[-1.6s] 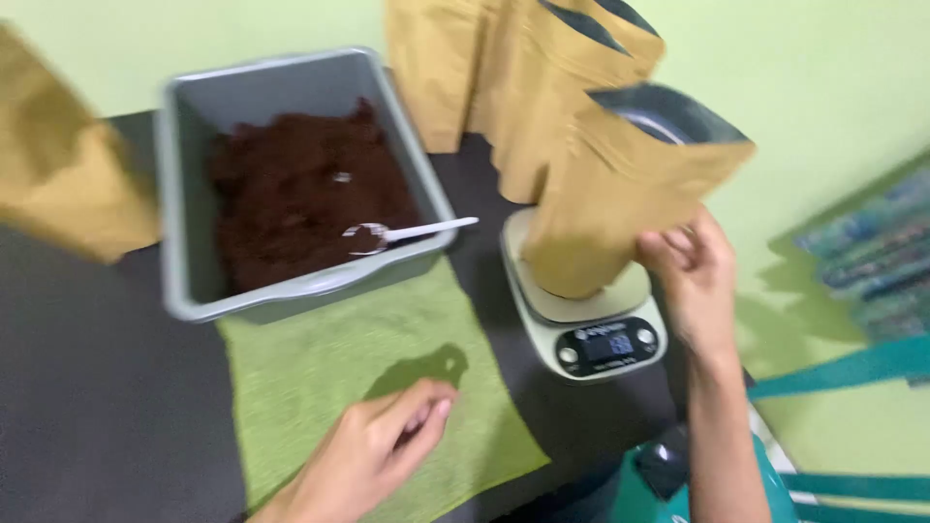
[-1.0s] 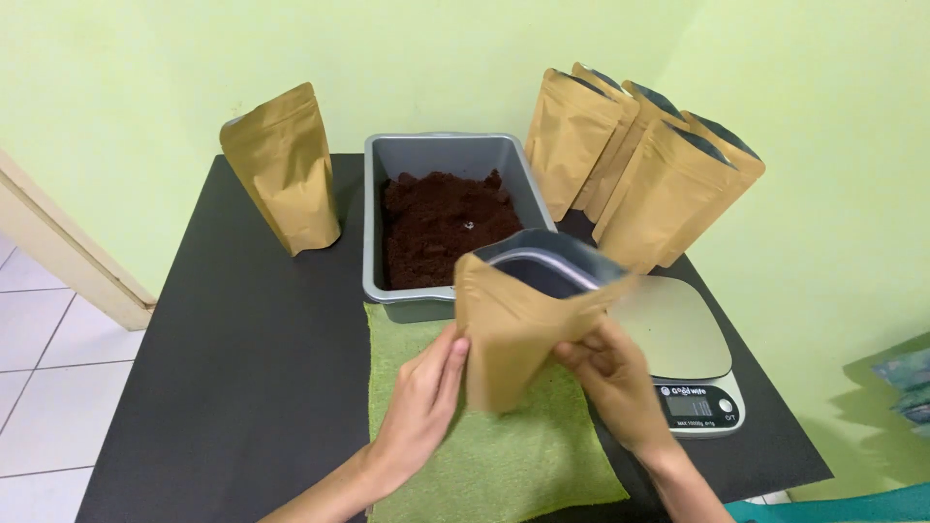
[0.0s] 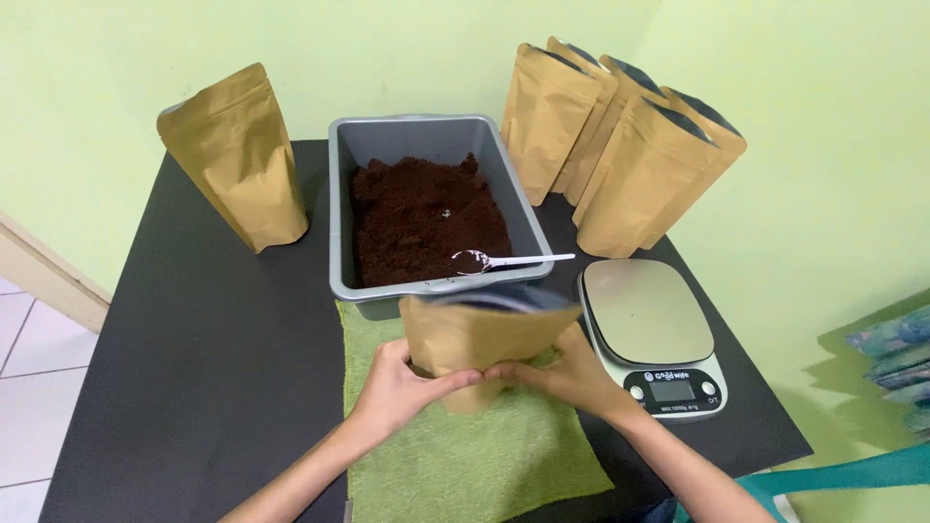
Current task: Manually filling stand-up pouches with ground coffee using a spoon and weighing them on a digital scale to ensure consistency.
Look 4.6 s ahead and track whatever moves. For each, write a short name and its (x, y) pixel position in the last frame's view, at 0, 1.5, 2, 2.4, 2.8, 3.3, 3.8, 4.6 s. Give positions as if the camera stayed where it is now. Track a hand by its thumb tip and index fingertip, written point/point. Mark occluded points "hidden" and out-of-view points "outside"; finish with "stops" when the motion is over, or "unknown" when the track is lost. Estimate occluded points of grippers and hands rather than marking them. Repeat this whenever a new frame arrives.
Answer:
brown kraft stand-up pouch: (480, 343) (476, 362) (477, 361) (476, 362) (478, 357) (479, 355) (482, 354) (478, 369)
left hand: (475, 379)/(465, 351) (493, 326)/(493, 319) (488, 322)/(491, 322) (484, 322)/(490, 320) (464, 318)/(471, 312) (443, 314)/(453, 308) (447, 326)/(456, 319) (469, 341)/(492, 325)
right hand: (495, 374)/(493, 323) (495, 319)/(501, 315) (499, 316)/(503, 319) (493, 316)/(503, 326) (517, 307)/(528, 320) (538, 299)/(542, 316) (560, 296)/(564, 316) (527, 326)/(513, 328)

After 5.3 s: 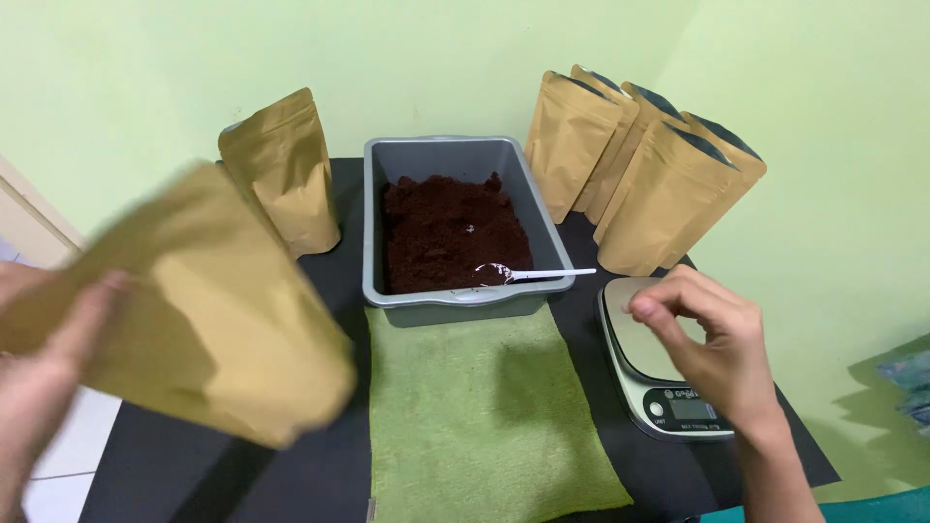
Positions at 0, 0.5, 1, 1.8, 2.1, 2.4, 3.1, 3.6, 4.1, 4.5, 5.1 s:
brown kraft stand-up pouch: (196, 312) (181, 166) (215, 184) stops
brown kraft stand-up pouch: (663, 199) (663, 199) (663, 199) (643, 291) (563, 318) (420, 339) (434, 350) (361, 322) (378, 335) stops
white plastic spoon: (529, 273) (529, 273) (529, 273) (529, 273) (529, 273) (529, 273) (520, 278) (506, 273) (478, 196) (449, 233) (472, 189)
left hand: (114, 280)/(89, 290) (123, 147)/(124, 165) (175, 95)/(155, 57) (606, 429)/(518, 191) (576, 425)/(480, 238) (469, 393)/(361, 301) (470, 395)/(378, 308) (383, 341)/(343, 308) (403, 362)/(364, 324) (415, 367)/(393, 338) (415, 369)/(377, 318)
right hand: (635, 308)/(633, 316) (650, 300)/(626, 291) (732, 213)/(726, 199) (696, 285)/(731, 293) (601, 341)/(615, 329) (577, 239)/(572, 221) (552, 279)/(551, 282) (547, 266)/(548, 276) (496, 202)/(495, 196) (476, 220)/(455, 224) (495, 179)/(494, 190)

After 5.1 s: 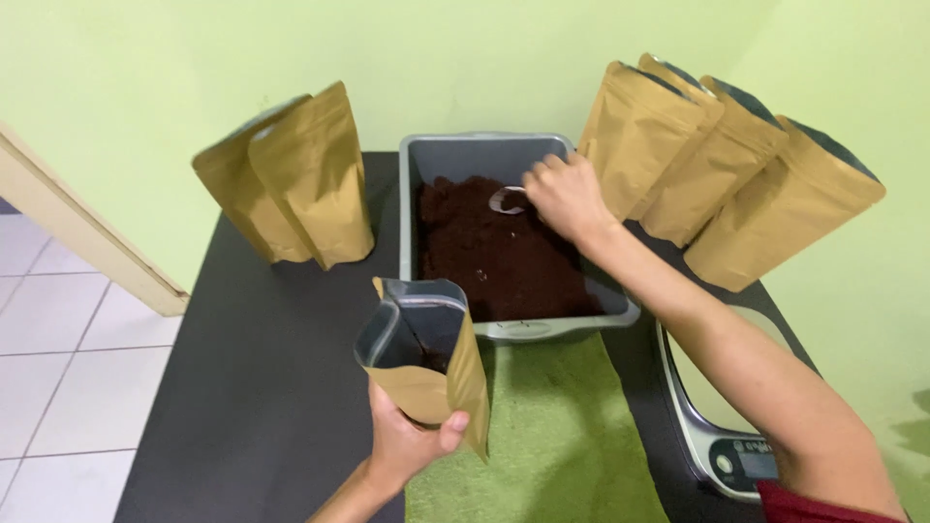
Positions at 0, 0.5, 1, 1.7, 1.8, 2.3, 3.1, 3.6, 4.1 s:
brown kraft stand-up pouch: (427, 369) (426, 368) (429, 366) (441, 373) (433, 364) (408, 358) (441, 344) (448, 331) (459, 344)
white plastic spoon: (520, 192) (544, 260) (541, 213) (530, 266) (521, 247) (498, 226) (506, 261) (539, 251) (593, 240)
left hand: (464, 413)/(419, 347) (466, 412)/(433, 361) (465, 409)/(431, 369) (482, 417)/(402, 317) (470, 410)/(394, 330) (447, 403)/(387, 344) (475, 395)/(378, 295) (473, 368)/(387, 273) (484, 372)/(432, 285)
right hand: (546, 182)/(544, 194) (545, 254)/(565, 251) (562, 204)/(571, 212) (543, 272)/(557, 277) (553, 242)/(555, 251) (513, 216)/(520, 226) (519, 254)/(528, 260) (546, 240)/(558, 254) (604, 228)/(626, 246)

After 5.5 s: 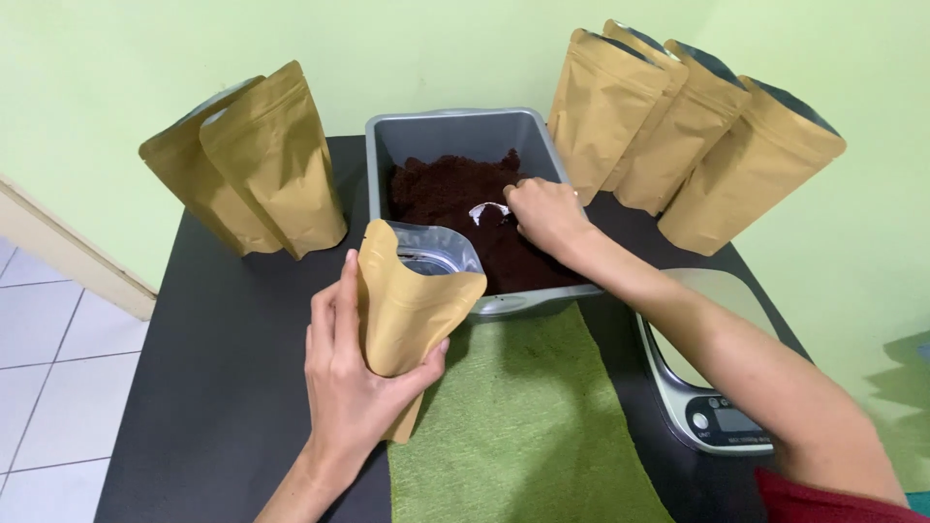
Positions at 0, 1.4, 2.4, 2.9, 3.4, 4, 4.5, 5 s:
brown kraft stand-up pouch: (411, 312) (434, 322) (409, 312) (414, 312) (429, 320) (428, 319) (396, 313) (401, 308)
white plastic spoon: (501, 209) (549, 224) (493, 252) (501, 249) (565, 200) (459, 284) (513, 181) (476, 244)
left hand: (439, 344)/(346, 256) (459, 349)/(391, 269) (436, 340)/(338, 261) (440, 342)/(347, 262) (450, 348)/(370, 265) (455, 351)/(368, 267) (431, 341)/(322, 263) (432, 340)/(329, 264)
right hand: (534, 217)/(521, 204) (572, 204)/(579, 233) (508, 242)/(511, 250) (505, 235)/(508, 253) (570, 182)/(587, 214) (465, 282)/(480, 269) (546, 182)/(534, 177) (485, 236)/(493, 244)

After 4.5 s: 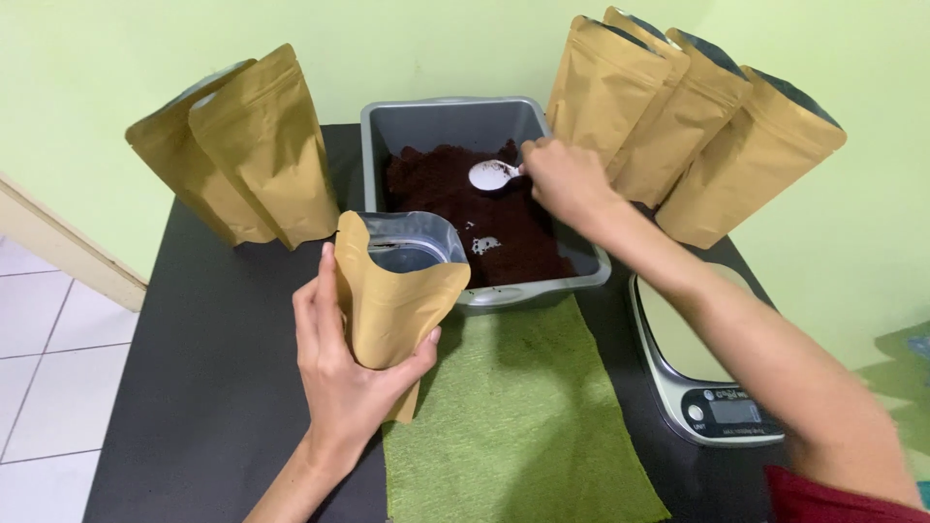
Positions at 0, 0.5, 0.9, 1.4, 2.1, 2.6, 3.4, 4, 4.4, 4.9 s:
brown kraft stand-up pouch: (395, 302) (400, 297) (406, 305) (418, 311) (423, 312) (410, 308) (412, 309) (419, 312) (420, 312) (400, 311)
white plastic spoon: (513, 171) (474, 235) (490, 243) (547, 199) (496, 240) (537, 180) (493, 252) (560, 185) (475, 245) (522, 171)
left hand: (430, 331)/(320, 251) (431, 330)/(327, 251) (437, 334)/(337, 253) (443, 340)/(355, 258) (448, 339)/(362, 258) (440, 340)/(341, 255) (436, 338)/(339, 257) (440, 340)/(357, 260) (443, 340)/(355, 260) (430, 339)/(330, 258)
right hand: (546, 172)/(534, 167) (483, 227)/(492, 235) (495, 233)/(503, 249) (553, 181)/(573, 209) (503, 229)/(526, 246) (558, 170)/(564, 181) (496, 238)/(496, 253) (567, 168)/(599, 200) (483, 240)/(496, 245) (534, 168)/(553, 177)

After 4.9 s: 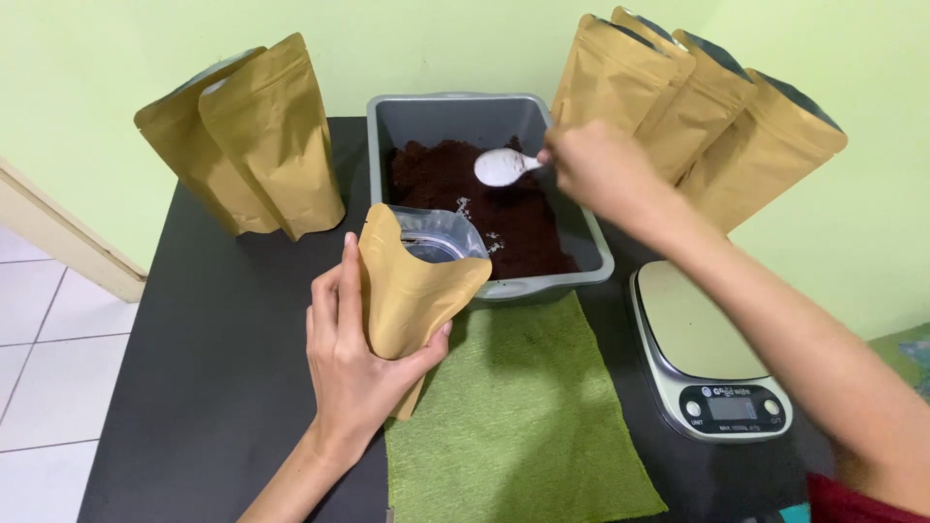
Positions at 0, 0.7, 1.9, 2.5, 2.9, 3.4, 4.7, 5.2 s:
brown kraft stand-up pouch: (413, 295) (415, 291) (424, 297) (412, 289) (413, 293) (417, 295) (415, 299) (519, 324)
white plastic spoon: (530, 163) hidden (543, 206) (546, 178) (490, 252) (518, 225) (550, 191) hidden
left hand: (440, 324)/(346, 241) (441, 322)/(349, 240) (448, 322)/(363, 243) (441, 318)/(346, 235) (439, 322)/(346, 241) (440, 324)/(349, 243) (448, 326)/(342, 242) (583, 367)/(417, 290)
right hand: (543, 159)/(561, 169) (485, 241)/(493, 251) (555, 186)/(582, 217) (573, 172)/(581, 173) (498, 239)/(506, 251) (524, 212)/(532, 230) (569, 192)/(574, 192) (564, 238)/(543, 219)

